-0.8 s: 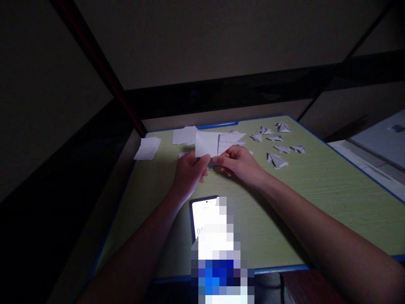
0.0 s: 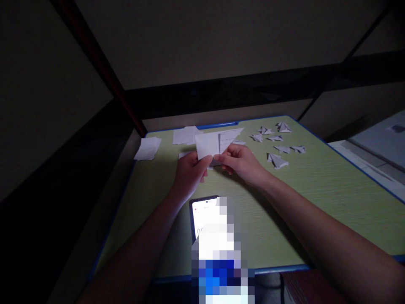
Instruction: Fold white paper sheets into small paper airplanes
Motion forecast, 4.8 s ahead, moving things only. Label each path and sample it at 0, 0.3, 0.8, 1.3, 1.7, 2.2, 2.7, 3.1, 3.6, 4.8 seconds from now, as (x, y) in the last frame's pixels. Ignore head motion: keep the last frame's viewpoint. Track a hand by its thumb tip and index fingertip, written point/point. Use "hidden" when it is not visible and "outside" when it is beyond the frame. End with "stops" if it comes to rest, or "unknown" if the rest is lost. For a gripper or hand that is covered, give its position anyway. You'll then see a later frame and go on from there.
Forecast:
right hand: (212, 157)/(223, 162) (211, 158)/(224, 161) (211, 157)/(224, 160) (213, 154)/(225, 160) (213, 153)/(225, 160) (211, 156)/(225, 160) (212, 157)/(223, 160) (212, 155)/(225, 161) (213, 152)/(225, 159) (220, 146)/(228, 157)

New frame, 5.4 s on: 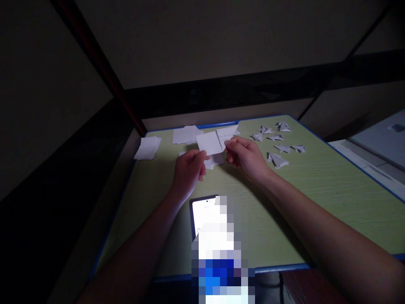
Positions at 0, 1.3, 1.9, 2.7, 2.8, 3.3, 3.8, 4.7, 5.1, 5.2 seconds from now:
partly folded white paper airplane: (216, 140) (221, 141) (214, 170) (208, 163) (209, 163) (206, 161) (205, 158) (210, 165) stops
left hand: (206, 152)/(209, 161) (203, 149)/(206, 159) (214, 159)/(207, 169) (202, 153)/(200, 161) (203, 153)/(201, 161) (199, 153)/(197, 162) (200, 150)/(198, 161) (205, 151)/(201, 165) stops
right hand: (224, 143)/(229, 153) (231, 140)/(235, 150) (218, 160)/(225, 168) (233, 263)/(228, 216) (232, 263)/(227, 215) (229, 269)/(225, 215) (241, 244)/(237, 206) (209, 150)/(219, 164) stops

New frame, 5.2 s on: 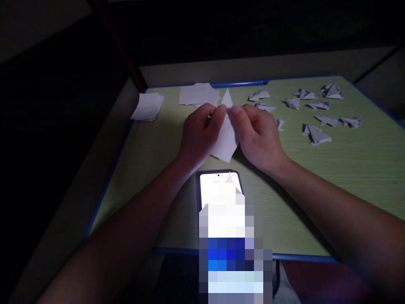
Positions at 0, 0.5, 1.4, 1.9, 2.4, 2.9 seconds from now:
left hand: (224, 106)/(214, 129) (227, 113)/(223, 123) (221, 114)/(220, 122) (220, 112)/(220, 122) (220, 113)/(220, 122) (213, 109)/(212, 119)
right hand: (227, 107)/(240, 133) (235, 101)/(243, 128) (230, 104)/(238, 129) (228, 106)/(238, 121) (229, 107)/(237, 120) (231, 107)/(236, 120)

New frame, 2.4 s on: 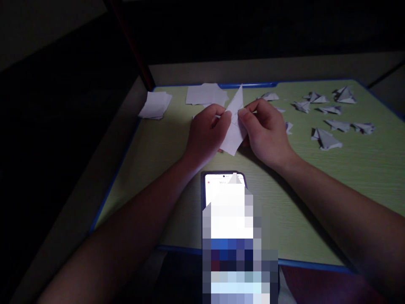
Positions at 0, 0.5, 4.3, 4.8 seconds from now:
partly folded white paper airplane: (235, 124) (234, 123) (229, 122) (230, 133)
left hand: (228, 113)/(228, 122) (221, 108)/(220, 119) unknown

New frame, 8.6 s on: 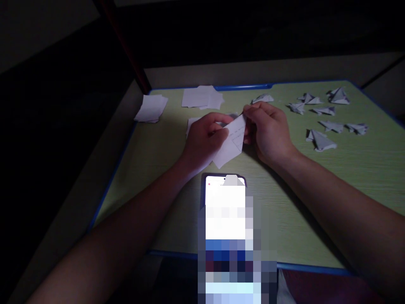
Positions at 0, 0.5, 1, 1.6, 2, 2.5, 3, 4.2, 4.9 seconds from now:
left hand: (232, 129)/(233, 127) (228, 130)/(232, 127) (228, 129)/(232, 126) (224, 130)/(229, 123) (227, 131)/(231, 124) (230, 130)/(231, 124) stops
right hand: (241, 103)/(248, 121) (245, 101)/(251, 120) (240, 107)/(248, 120) (244, 106)/(247, 119) (238, 110)/(248, 120) (242, 106)/(252, 118) (243, 104)/(255, 118) (241, 113)/(247, 119) (241, 111)/(249, 119)

